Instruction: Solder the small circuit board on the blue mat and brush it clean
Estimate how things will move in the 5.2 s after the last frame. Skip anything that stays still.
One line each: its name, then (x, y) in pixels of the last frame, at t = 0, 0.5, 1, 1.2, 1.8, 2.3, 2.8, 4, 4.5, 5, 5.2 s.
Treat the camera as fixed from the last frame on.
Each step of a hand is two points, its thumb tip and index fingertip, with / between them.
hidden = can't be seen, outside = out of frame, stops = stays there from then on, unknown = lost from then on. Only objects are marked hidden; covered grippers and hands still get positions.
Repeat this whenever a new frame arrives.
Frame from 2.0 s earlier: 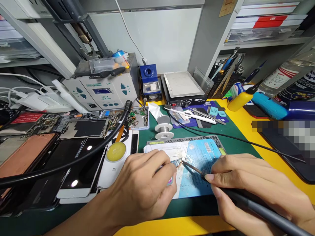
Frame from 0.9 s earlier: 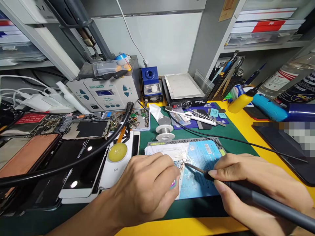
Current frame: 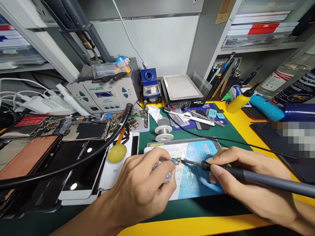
gray soldering iron: (253, 177) (254, 174) (257, 174) (256, 174) (248, 158) (240, 153) (235, 151) (237, 133) (238, 132) (242, 131) (243, 132)
small circuit board: (176, 161) (176, 161) (176, 161) (176, 161) (175, 162) (180, 166) (179, 167) (180, 168) stops
left hand: (169, 169)/(174, 169) (168, 171)/(173, 170) (166, 170)/(173, 167) (166, 171)/(171, 168) (165, 179)/(171, 168) (168, 177)/(171, 166) (171, 173)/(172, 164) stops
right hand: (211, 165)/(211, 172) (208, 161)/(213, 173) (207, 161)/(214, 173) (208, 160)/(215, 174) (206, 153)/(214, 166) (205, 157)/(212, 166) (203, 154)/(211, 165) (198, 154)/(205, 156) (199, 155)/(205, 157) (203, 148)/(212, 153) (204, 142)/(213, 152)

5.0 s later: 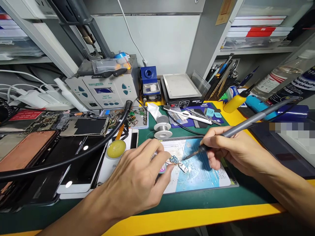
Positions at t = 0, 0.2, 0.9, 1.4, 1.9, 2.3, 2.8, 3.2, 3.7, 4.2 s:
gray soldering iron: (237, 128) (238, 129) (235, 128) (241, 125) (240, 123) (242, 119) (243, 120) (243, 120) stops
small desoldering wick spool: (161, 167) (161, 167) (142, 151) (157, 167) (158, 160) (162, 161) (157, 156) (164, 169) (162, 168) (161, 168)
small circuit board: (178, 163) (179, 164) (179, 164) (178, 164) (179, 164) (179, 160) (179, 152) (182, 165) stops
left hand: (169, 165)/(169, 162) (168, 165)/(171, 166) (161, 149)/(156, 160) (168, 167)/(172, 158) (173, 164)/(174, 157) (175, 164)/(173, 162) (174, 159)/(172, 158) (176, 170)/(174, 166) (187, 185)/(174, 159) (176, 171)/(173, 163)
right hand: (201, 144)/(209, 149) (202, 138)/(210, 148) (206, 133)/(209, 142) (206, 130)/(209, 136) (207, 126)/(208, 131) (207, 120)/(200, 124) unknown

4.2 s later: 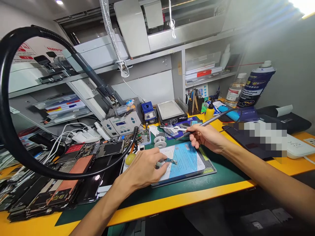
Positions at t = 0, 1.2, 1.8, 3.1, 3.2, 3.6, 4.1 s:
gray soldering iron: (205, 124) (191, 130) (203, 145) (196, 133) (197, 134) (198, 140) (197, 140)
small desoldering wick spool: (158, 165) (159, 145) (159, 147) (153, 146) stops
left hand: (167, 164)/(167, 161) (164, 139)/(161, 145) (165, 137)/(168, 147) (167, 144)/(166, 150) (165, 144)/(166, 149) (164, 144)/(160, 150) (167, 144)/(165, 151)
right hand: (186, 127)/(185, 132) (170, 140)/(167, 129) (171, 141)/(167, 135) (175, 137)/(173, 129) (174, 139)/(172, 131) (172, 142)/(171, 133) (171, 142)/(170, 134)

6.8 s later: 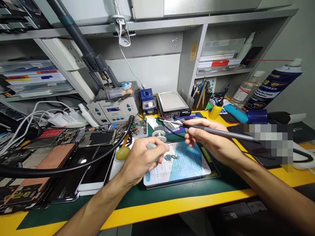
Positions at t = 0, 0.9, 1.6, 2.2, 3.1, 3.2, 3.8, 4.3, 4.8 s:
gray soldering iron: (221, 133) (202, 127) (204, 128) (206, 131) (205, 141) (205, 141) (207, 145) (209, 147) (210, 147)
small desoldering wick spool: (152, 147) (161, 147) (163, 148) stops
left hand: (170, 146)/(166, 154) (169, 152)/(169, 160) (169, 153)/(167, 161) stops
right hand: (190, 131)/(186, 124) (189, 133)/(190, 138) (188, 138)/(190, 141) (189, 142)/(189, 143) (191, 149)/(190, 150) (192, 150)/(190, 150) (194, 153)/(191, 153) (195, 154)/(191, 155) (196, 154)/(193, 156)

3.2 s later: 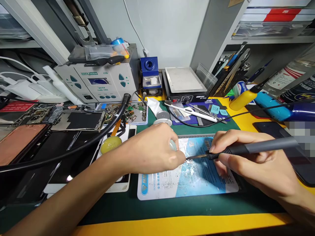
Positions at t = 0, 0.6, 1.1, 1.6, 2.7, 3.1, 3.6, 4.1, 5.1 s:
gray soldering iron: (249, 148) (253, 155) (257, 161) (259, 159) (251, 151) (258, 160) (257, 157) stops
right hand: (216, 155)/(215, 157) (218, 160)/(219, 163) (220, 162)/(219, 168) (222, 162)/(222, 169) (220, 156)/(220, 160) (221, 161)/(220, 169) (222, 160)/(221, 167) (222, 160)/(220, 166) (220, 158)/(219, 165)

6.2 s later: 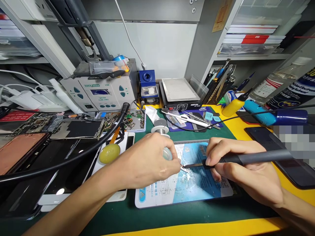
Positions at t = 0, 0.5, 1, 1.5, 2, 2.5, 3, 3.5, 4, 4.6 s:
small desoldering wick spool: (167, 154) (167, 156) (167, 157) (166, 158) (167, 160) stops
left hand: (176, 164)/(174, 169) (173, 170)/(173, 172) (173, 171)/(172, 173) (174, 168)/(174, 171) stops

